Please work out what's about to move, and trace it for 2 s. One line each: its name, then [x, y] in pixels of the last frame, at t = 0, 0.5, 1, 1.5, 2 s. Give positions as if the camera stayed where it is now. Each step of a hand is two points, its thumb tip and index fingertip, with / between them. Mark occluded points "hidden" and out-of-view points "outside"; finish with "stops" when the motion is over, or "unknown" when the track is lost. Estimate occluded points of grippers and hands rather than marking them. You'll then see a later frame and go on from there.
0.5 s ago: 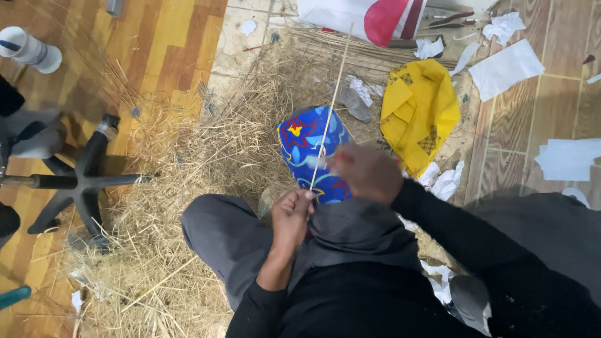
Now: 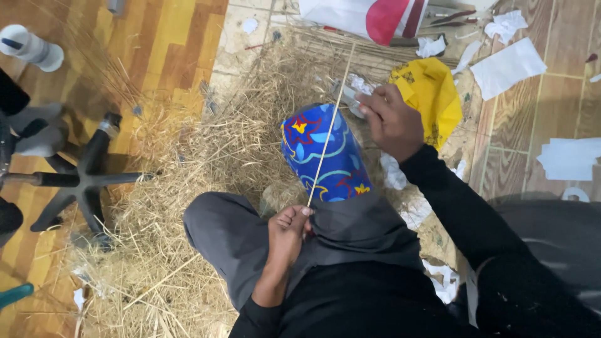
thin bamboo stick: [316, 180] [317, 175] [308, 191] [306, 201] [304, 207]
red-handled knife: [362, 103] [333, 166] [341, 140] [336, 157] [332, 156]
left hand: [307, 210]/[311, 214] [312, 174]/[317, 178] [307, 189]/[311, 192] [303, 203]/[307, 206] [313, 172]/[316, 176]
right hand: [361, 109]/[358, 99] [334, 174]/[321, 166] [341, 152]/[333, 146] [335, 167]/[330, 161] [332, 168]/[331, 160]

